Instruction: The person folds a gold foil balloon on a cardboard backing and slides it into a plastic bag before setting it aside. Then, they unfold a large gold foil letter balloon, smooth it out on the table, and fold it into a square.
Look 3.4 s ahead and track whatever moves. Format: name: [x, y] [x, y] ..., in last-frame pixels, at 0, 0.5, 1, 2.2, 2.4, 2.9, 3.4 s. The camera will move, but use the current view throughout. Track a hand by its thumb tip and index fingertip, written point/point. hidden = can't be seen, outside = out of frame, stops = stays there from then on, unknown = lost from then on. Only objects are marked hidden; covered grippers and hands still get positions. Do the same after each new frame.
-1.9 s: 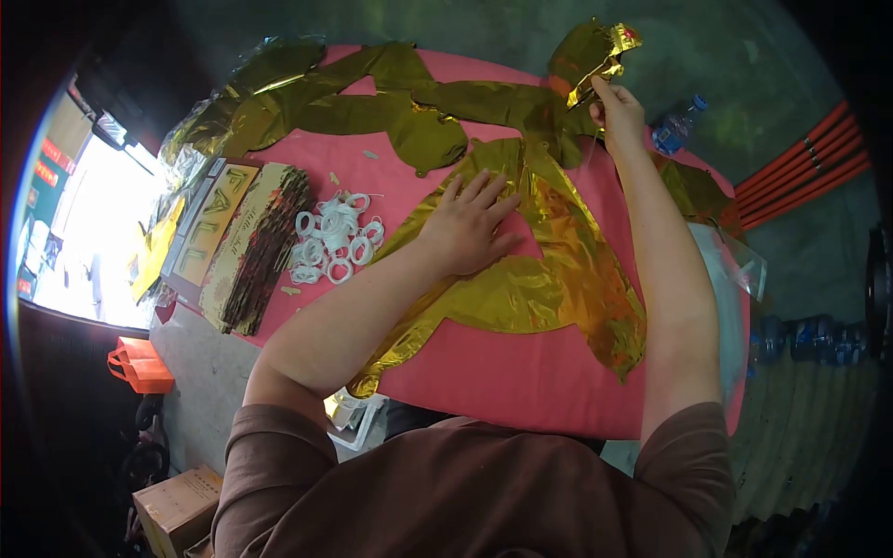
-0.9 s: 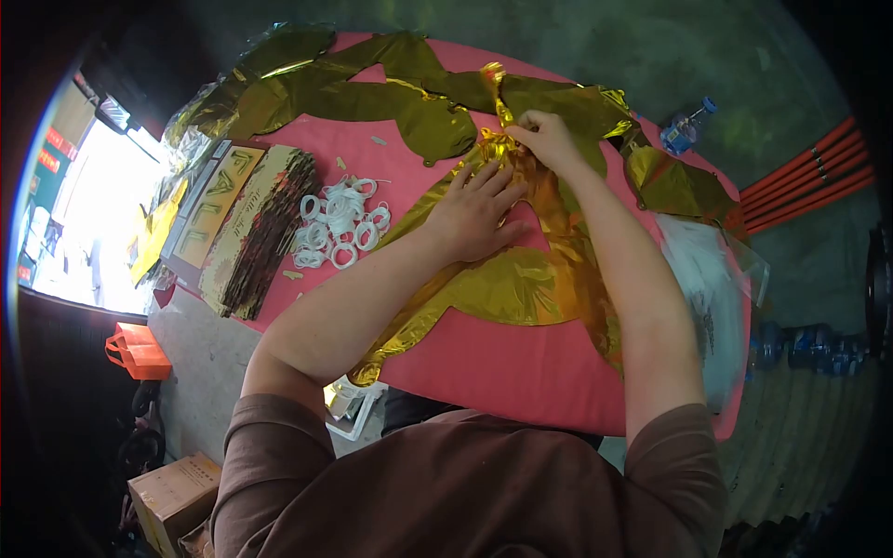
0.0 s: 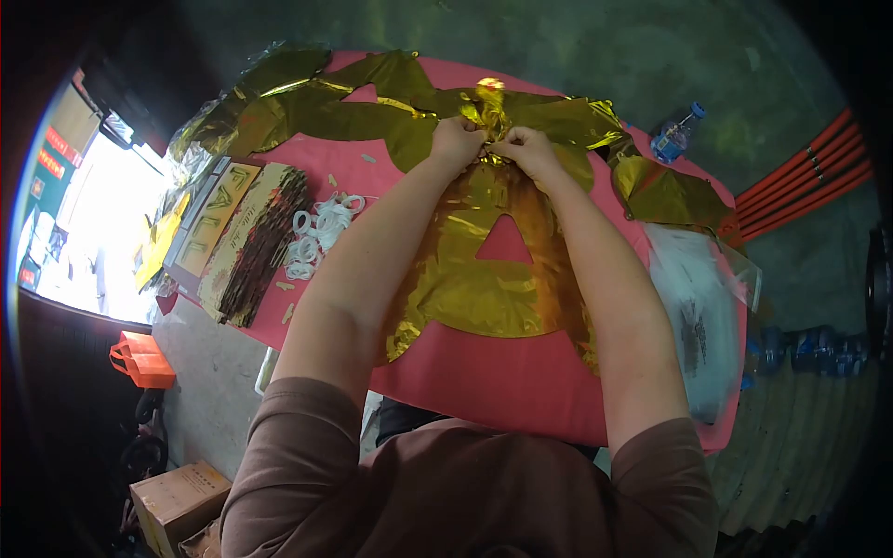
gold foil letter F balloon: [509, 119] [615, 92] [759, 118] [532, 300] [528, 307] [512, 303] [512, 306]
left hand: [487, 133]/[476, 139] [447, 99]/[441, 100] [435, 104]/[435, 103] [485, 260]/[489, 219] [482, 254]/[488, 216] [471, 246]/[478, 204] [511, 232]/[518, 215]
right hand: [489, 147]/[500, 148] [670, 80]/[669, 76] unknown

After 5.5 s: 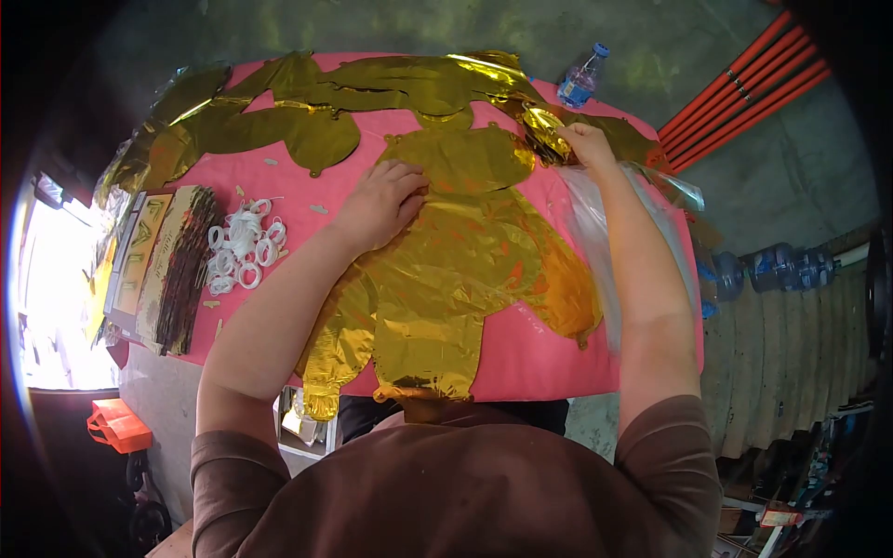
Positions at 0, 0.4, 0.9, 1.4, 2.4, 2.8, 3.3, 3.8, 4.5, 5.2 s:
gold foil letter L balloon: [572, 137] [570, 134] [583, 133] [570, 132] [564, 137] [566, 133] [569, 128] [637, 130] [647, 28] [474, 233]
right hand: [552, 130]/[560, 140] [566, 133]/[561, 128] [540, 148]/[550, 149] [549, 145]/[559, 151] [545, 134]/[559, 146] [541, 138]/[556, 125] [585, 117]/[585, 121] [728, 105]/[722, 101] [794, 64]/[772, 41] [580, 287]/[566, 273]

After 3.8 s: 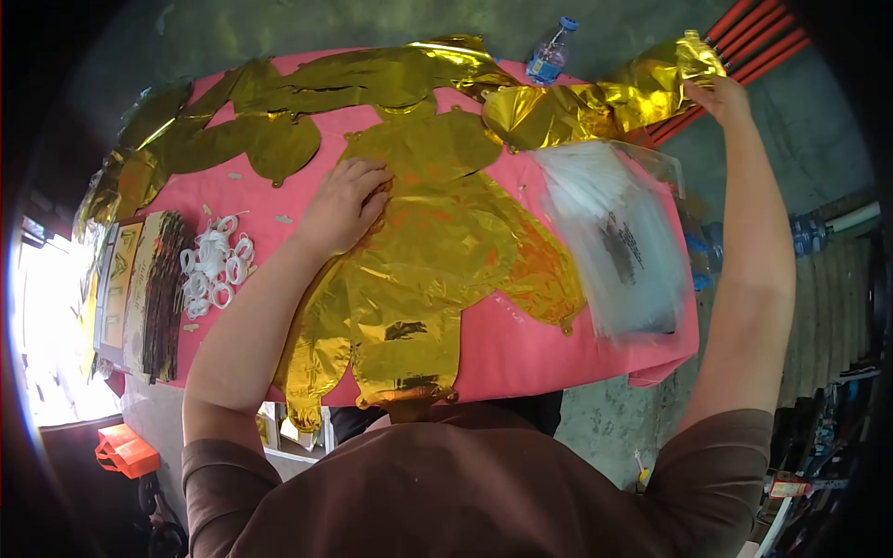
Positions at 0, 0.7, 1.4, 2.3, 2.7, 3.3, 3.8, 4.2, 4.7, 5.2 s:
gold foil letter L balloon: [614, 105] outside [425, 243] [435, 277] [423, 283] [400, 296] [401, 294] [401, 292] [401, 290] hidden
left hand: [380, 196]/[386, 176] [384, 197]/[387, 176] [380, 197]/[385, 176] [374, 198]/[378, 180] [363, 237]/[368, 206] [347, 266]/[345, 218] [346, 266]/[345, 222] [346, 267]/[345, 223] [350, 270]/[344, 226] [348, 271]/[342, 230]

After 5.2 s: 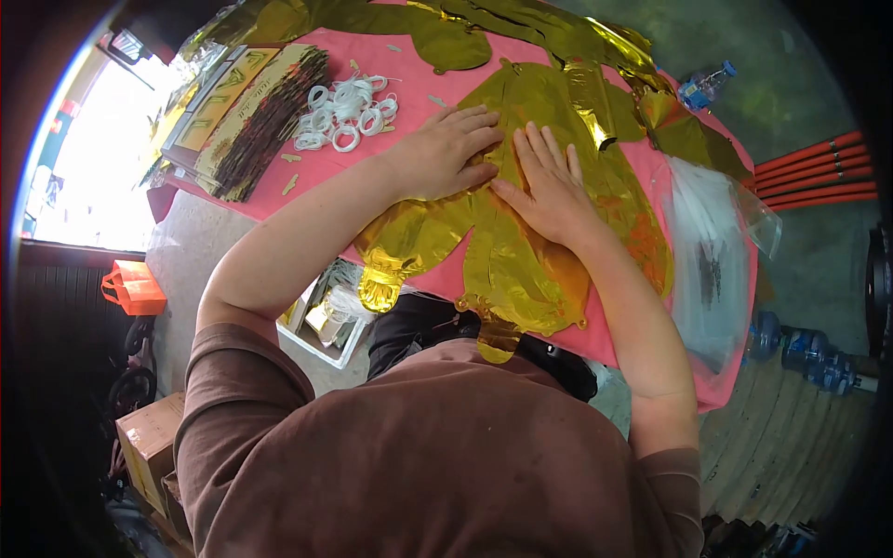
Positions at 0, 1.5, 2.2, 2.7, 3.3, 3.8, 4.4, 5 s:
gold foil letter A balloon: [426, 229] [426, 229] [426, 229] [426, 229] [426, 229] [426, 229] [618, 213] [557, 202]
gold foil letter L balloon: hidden [520, 211] [528, 200] [524, 206] [529, 201] [528, 203] [530, 199] [505, 240]
left hand: [489, 171]/[497, 134] [482, 163]/[503, 115] [495, 138]/[498, 120] [569, 133]/[573, 117] [579, 127]/[586, 107] stops

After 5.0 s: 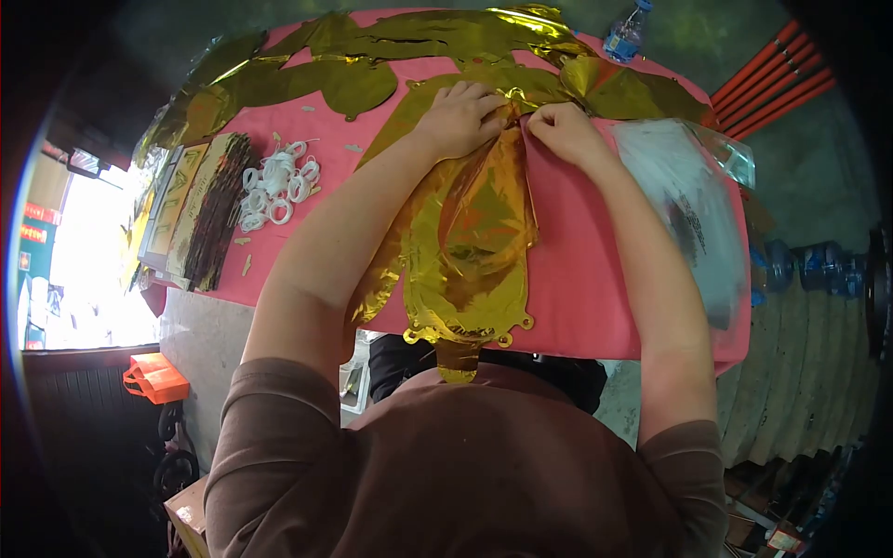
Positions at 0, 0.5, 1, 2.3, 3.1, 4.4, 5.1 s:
gold foil letter A balloon: [486, 209] [460, 213] [459, 213] [455, 211] [450, 218] [442, 217] [401, 221]
gold foil letter L balloon: [460, 258] [469, 292] [473, 290] [468, 289] [466, 283] [464, 277] [458, 267]
left hand: [495, 121]/[504, 98] [474, 101]/[485, 88] [476, 112]/[483, 109] [484, 110]/[486, 103] [481, 103]/[482, 110] [497, 110]/[502, 88] [437, 95]/[427, 78]
right hand: [529, 124]/[535, 132] [470, 112]/[463, 72] [510, 152]/[518, 120] [612, 310]/[593, 308] unknown

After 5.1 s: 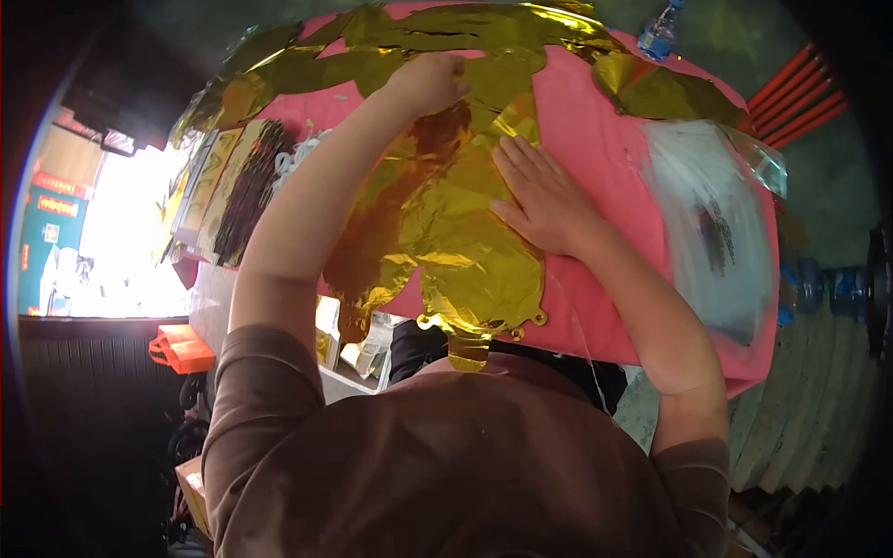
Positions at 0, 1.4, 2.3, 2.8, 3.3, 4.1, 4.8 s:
gold foil letter A balloon: [426, 209] [425, 218] [462, 232] [474, 226] [481, 238] [479, 233] [483, 266]
gold foil letter L balloon: [481, 258] [485, 269] [507, 252] [497, 249] [500, 262] [493, 251] [490, 286]
left hand: [467, 87]/[458, 71] [376, 226]/[364, 177] [430, 188]/[422, 142] [470, 184]/[462, 129] [468, 280]/[474, 219] [473, 203]/[469, 143] [422, 312]/[444, 271]

